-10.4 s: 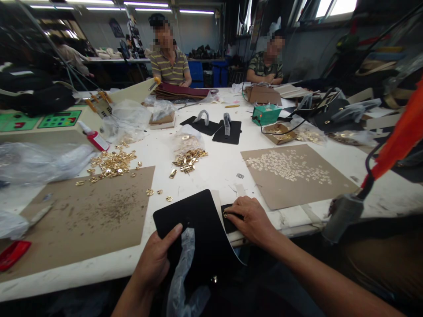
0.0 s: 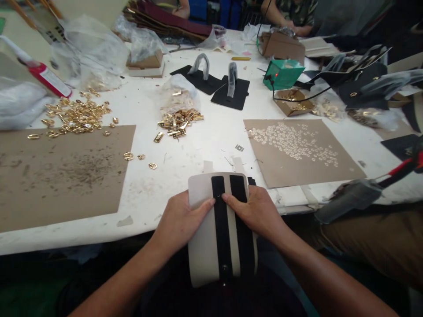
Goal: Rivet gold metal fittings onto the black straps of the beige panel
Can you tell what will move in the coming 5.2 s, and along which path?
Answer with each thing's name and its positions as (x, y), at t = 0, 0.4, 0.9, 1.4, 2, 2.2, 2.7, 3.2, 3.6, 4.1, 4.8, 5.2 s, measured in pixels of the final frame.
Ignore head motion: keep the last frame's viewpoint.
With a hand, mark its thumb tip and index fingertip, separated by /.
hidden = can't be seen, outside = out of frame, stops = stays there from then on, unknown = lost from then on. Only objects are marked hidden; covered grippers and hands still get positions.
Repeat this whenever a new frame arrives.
beige panel with black straps: (221, 231) (224, 225) (224, 223) (222, 223) (232, 222) (231, 213) (227, 200) (222, 193) (224, 232) (225, 244) (223, 249) (224, 248)
small metal backing plate: hidden hidden hidden hidden hidden hidden hidden hidden hidden (246, 155) (213, 187) (214, 186)
left hand: (213, 199)/(211, 201) (211, 186)/(210, 190) (210, 187)/(209, 190) (208, 189)/(207, 187) (217, 193)/(217, 183) (216, 192)/(215, 182) (211, 194)/(211, 182) (209, 196)/(210, 186) (214, 199)/(215, 190) (216, 199)/(215, 189) stops
right hand: (226, 196)/(228, 201) (225, 187)/(229, 190) (224, 187)/(230, 191) (223, 187)/(229, 190) (224, 185)/(228, 179) (259, 156)/(258, 150) (264, 145)/(260, 144) (262, 148)/(260, 148) (256, 150)/(262, 148) (248, 159)/(245, 162) (218, 191)/(216, 193) (218, 190)/(217, 191)

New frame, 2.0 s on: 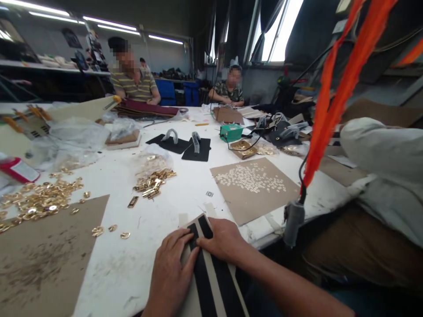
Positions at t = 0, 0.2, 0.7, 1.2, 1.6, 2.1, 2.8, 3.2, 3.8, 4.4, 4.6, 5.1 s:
beige panel with black straps: (213, 277) (212, 267) (207, 253) (202, 246) (207, 292) (209, 309) (207, 316) (208, 314) (214, 278) (214, 307) (212, 311) outside
grey electric screwdriver with orange tether: (293, 223) (293, 223) (293, 223) (293, 223) (293, 223) (293, 223) (293, 223) (293, 223) (296, 220) (286, 209) (228, 209) (206, 212)
small metal backing plate: hidden hidden hidden hidden hidden (215, 203) (191, 243) (192, 241) (197, 239) (195, 247) stops
left hand: (195, 248)/(194, 237) (195, 247)/(192, 237) (191, 250)/(189, 238) (190, 254)/(189, 242) (193, 256)/(193, 245) (195, 255)/(193, 244) (195, 253)/(192, 243) (194, 253)/(192, 241) (198, 244)/(195, 234) (195, 252)/(195, 242) stops
right hand: (200, 237)/(204, 229) (226, 201)/(225, 195) (230, 189)/(228, 188) (229, 192)/(228, 192) (226, 194)/(231, 191) (218, 206)/(216, 208) (196, 246)/(194, 249) (196, 244)/(196, 246) (290, 234)/(293, 227) (273, 218)/(268, 206) (204, 218)/(210, 210) (182, 222)/(192, 217)

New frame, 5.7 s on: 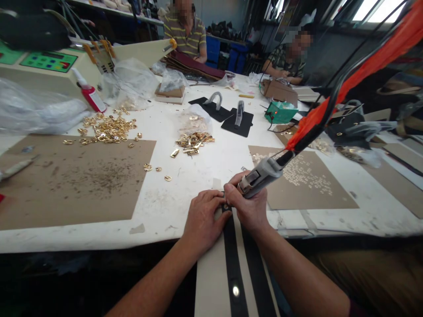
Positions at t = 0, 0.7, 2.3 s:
beige panel with black straps: (234, 264) (234, 260) (244, 270)
grey electric screwdriver with orange tether: (258, 180) (242, 168) (387, 262)
left hand: (228, 212)/(229, 202) (227, 211)/(228, 201) (211, 218)/(205, 200)
right hand: (225, 185)/(231, 192) (217, 186)/(225, 190) (268, 314)/(252, 283)

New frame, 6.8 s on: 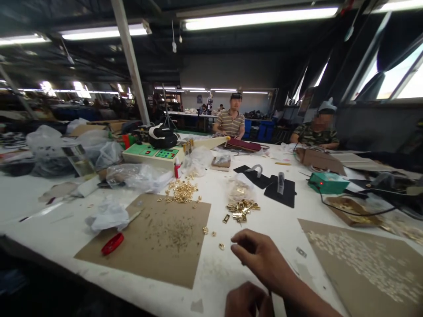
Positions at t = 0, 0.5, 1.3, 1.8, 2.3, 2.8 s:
gold oval fitting: hidden (195, 202) (241, 215) (311, 296) (328, 304) (323, 315)
right hand: (233, 246)/(233, 246) (198, 203)/(196, 201) (244, 218)/(244, 220) (321, 299)/(312, 302) (342, 310)/(325, 310) outside

